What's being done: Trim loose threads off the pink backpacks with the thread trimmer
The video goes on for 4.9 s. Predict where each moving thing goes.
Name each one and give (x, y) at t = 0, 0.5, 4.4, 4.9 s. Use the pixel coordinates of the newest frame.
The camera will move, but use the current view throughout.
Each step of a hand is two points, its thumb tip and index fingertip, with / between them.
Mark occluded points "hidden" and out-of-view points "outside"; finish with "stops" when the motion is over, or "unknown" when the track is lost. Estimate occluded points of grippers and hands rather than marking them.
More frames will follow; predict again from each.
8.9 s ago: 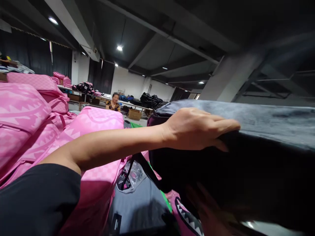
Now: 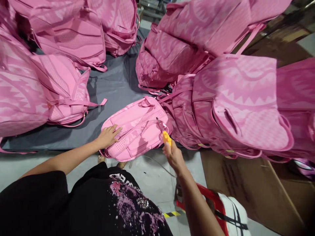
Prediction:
orange air blow gun: (166, 138) (157, 152) (161, 148) (147, 145)
pink shark-print backpack: (138, 129) hidden (134, 117) (138, 116)
right hand: (167, 141)/(166, 138) (164, 146)/(164, 149) (157, 143)/(158, 147) (149, 138)/(144, 146)

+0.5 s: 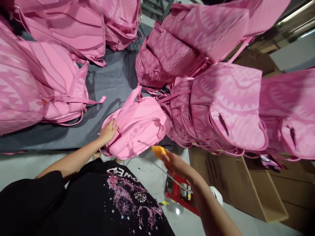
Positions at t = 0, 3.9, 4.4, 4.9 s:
orange air blow gun: (158, 151) (161, 147) (147, 145) (161, 151)
right hand: (165, 146)/(165, 149) (157, 142)/(158, 147) (149, 138)/(144, 145) (160, 150)/(163, 155)

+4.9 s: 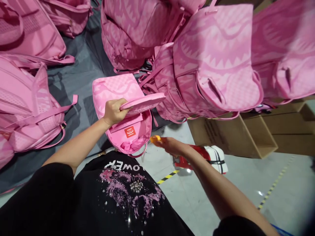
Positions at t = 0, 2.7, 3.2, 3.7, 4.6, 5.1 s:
orange air blow gun: (156, 140) (125, 142) (113, 141) (98, 139) (77, 120) (82, 114)
pink shark-print backpack: (123, 110) (138, 102) stops
pink shark-print backpack: (27, 105) (42, 125) (64, 138) (58, 138) (45, 139) (54, 135)
left hand: (129, 107)/(125, 109) (107, 156)/(114, 150) (71, 145)/(52, 138) unknown
right hand: (155, 140)/(160, 144) (122, 148)/(123, 143) unknown

